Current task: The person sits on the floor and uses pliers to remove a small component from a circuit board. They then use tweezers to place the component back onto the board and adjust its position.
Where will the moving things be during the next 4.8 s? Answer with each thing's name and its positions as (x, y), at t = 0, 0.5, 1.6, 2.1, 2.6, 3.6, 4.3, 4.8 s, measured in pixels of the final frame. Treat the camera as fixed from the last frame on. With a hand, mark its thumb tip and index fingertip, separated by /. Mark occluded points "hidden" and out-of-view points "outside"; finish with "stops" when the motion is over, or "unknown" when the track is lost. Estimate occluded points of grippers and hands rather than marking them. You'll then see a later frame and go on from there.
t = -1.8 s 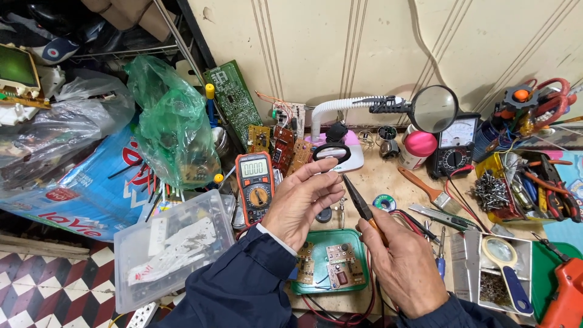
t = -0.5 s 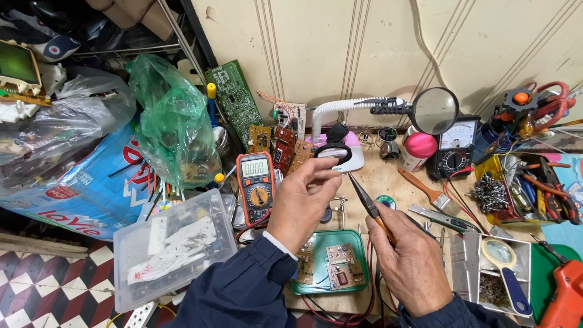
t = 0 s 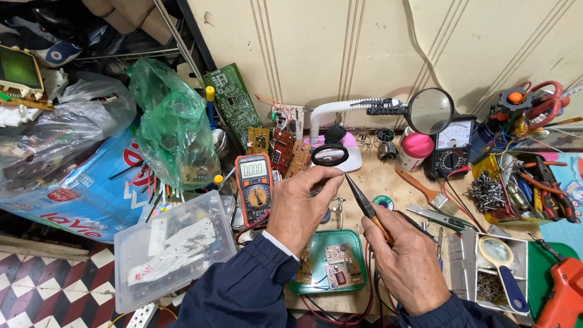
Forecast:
orange-handled needle-nose pliers: (368, 210) (367, 211) (369, 211) (370, 211) (411, 236) (406, 245) stops
tiny electronic component: (344, 173) (344, 173) (346, 172) (347, 172) (354, 210) (368, 293) (368, 296) (359, 294)
left hand: (340, 179)/(341, 175) (339, 179)/(340, 175) (342, 177)/(343, 176) (343, 177)/(344, 176) (351, 195)/(351, 195) (371, 306)/(366, 311) (364, 304)/(365, 297) (353, 297)/(354, 295)
right hand: (367, 226)/(368, 208) (366, 227)/(367, 207) (367, 227)/(368, 209) (368, 228)/(369, 208) (411, 249)/(411, 252) (373, 302)/(369, 292) (377, 300)/(374, 297) (369, 302)/(362, 292)

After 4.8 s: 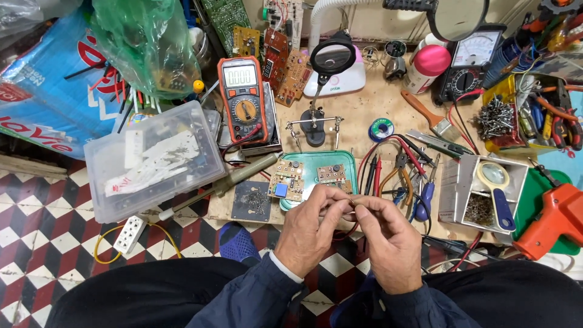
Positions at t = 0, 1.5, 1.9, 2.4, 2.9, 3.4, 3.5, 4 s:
brown circuit board with red capacitor: (333, 179) (335, 182) (333, 181) (331, 185) (333, 188) (332, 198) (332, 196) (329, 190)
left hand: (345, 204)/(346, 203) (342, 203)/(324, 185) (333, 204)/(322, 194) (326, 202)/(317, 194) (323, 202)/(321, 198) (334, 211)/(323, 204) (333, 211)/(322, 201) (328, 215)/(314, 198)
right hand: (361, 210)/(354, 202) (475, 233)/(467, 231) (364, 182)/(361, 182) (348, 186)/(346, 188) (346, 188)/(343, 190) (341, 197)/(341, 197) (346, 197)/(345, 198) (349, 218)/(345, 221)

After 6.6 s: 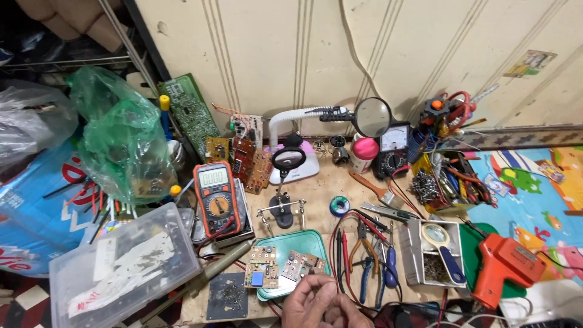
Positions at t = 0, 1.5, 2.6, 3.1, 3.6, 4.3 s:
brown circuit board with red capacitor: (303, 268) (303, 268) (303, 268) (303, 268) (304, 275) (301, 281)
long metal tweezers: hidden (372, 277) (366, 273) (347, 263) (341, 264) (335, 268)
left hand: (332, 285)/(332, 284) (311, 289)/(315, 284) (299, 288)/(310, 280) (309, 302)/(300, 302) (314, 298)/(309, 298) (307, 302)/(303, 294)

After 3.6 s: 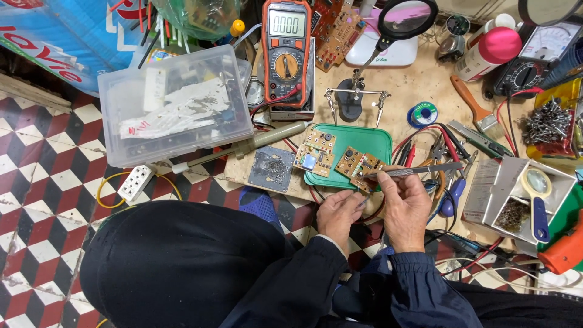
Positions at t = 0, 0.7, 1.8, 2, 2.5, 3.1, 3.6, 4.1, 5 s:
long metal tweezers: (414, 170) (407, 173) (399, 175) (399, 175) (399, 175) (400, 176) (399, 177) stops
left hand: (363, 194)/(353, 192) (353, 195)/(348, 186) (356, 192)/(343, 180) (356, 193)/(343, 180) (356, 193)/(343, 180) (356, 193)/(343, 180) (356, 193)/(342, 181) (354, 195)/(344, 180) (351, 193)/(346, 184)
right hand: (381, 171)/(384, 172) (372, 177)/(375, 173) (372, 178)/(373, 176) (371, 179)/(373, 176) (373, 180)/(373, 177) (370, 179)/(372, 178) (372, 181)/(373, 180) stops

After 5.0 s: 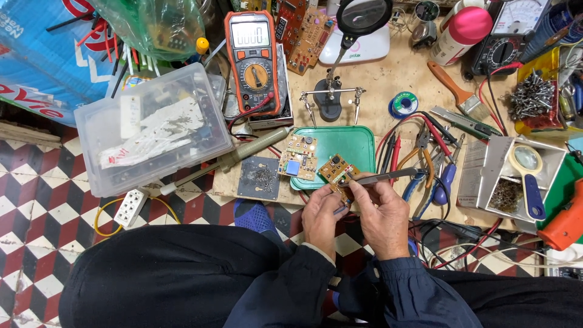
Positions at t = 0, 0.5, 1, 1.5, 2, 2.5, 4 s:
brown circuit board with red capacitor: (341, 177) (340, 178) (345, 179) (353, 186) (370, 217) (370, 213) (355, 208)
long metal tweezers: (381, 177) (376, 182) (376, 191) (440, 193) (396, 173) (399, 174) (392, 180)
left hand: (339, 194)/(334, 185) (337, 186)/(336, 186) (341, 186)/(340, 186) (340, 192)/(341, 190) (351, 215)/(352, 212) (350, 212)/(352, 205) (342, 213)/(335, 193)
right hand: (352, 183)/(355, 177) (348, 189)/(350, 182) (349, 194)/(353, 187) (409, 200)/(407, 191) (380, 194)/(372, 191) (379, 192)/(373, 192) (375, 196)/(367, 192)

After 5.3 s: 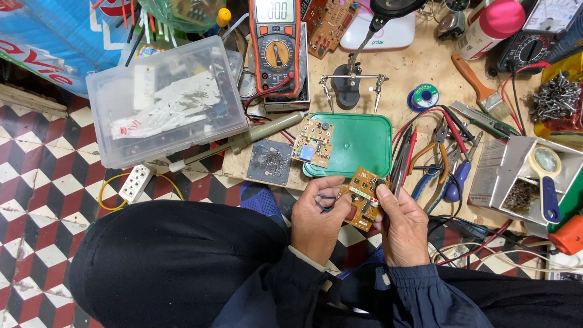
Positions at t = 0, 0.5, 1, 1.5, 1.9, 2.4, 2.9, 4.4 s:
left hand: (348, 198)/(341, 177) (348, 197)/(339, 177) (345, 198)/(335, 177) (347, 199)/(338, 176) (357, 202)/(335, 161) (357, 205)/(340, 161) (352, 201)/(334, 166) (345, 196)/(333, 171)
right hand: (377, 184)/(375, 198) (377, 185)/(375, 199) (375, 186)/(373, 200) (379, 185)/(373, 192) (385, 186)/(375, 185) (386, 187)/(376, 178) (385, 187)/(375, 186) (378, 186)/(370, 194)

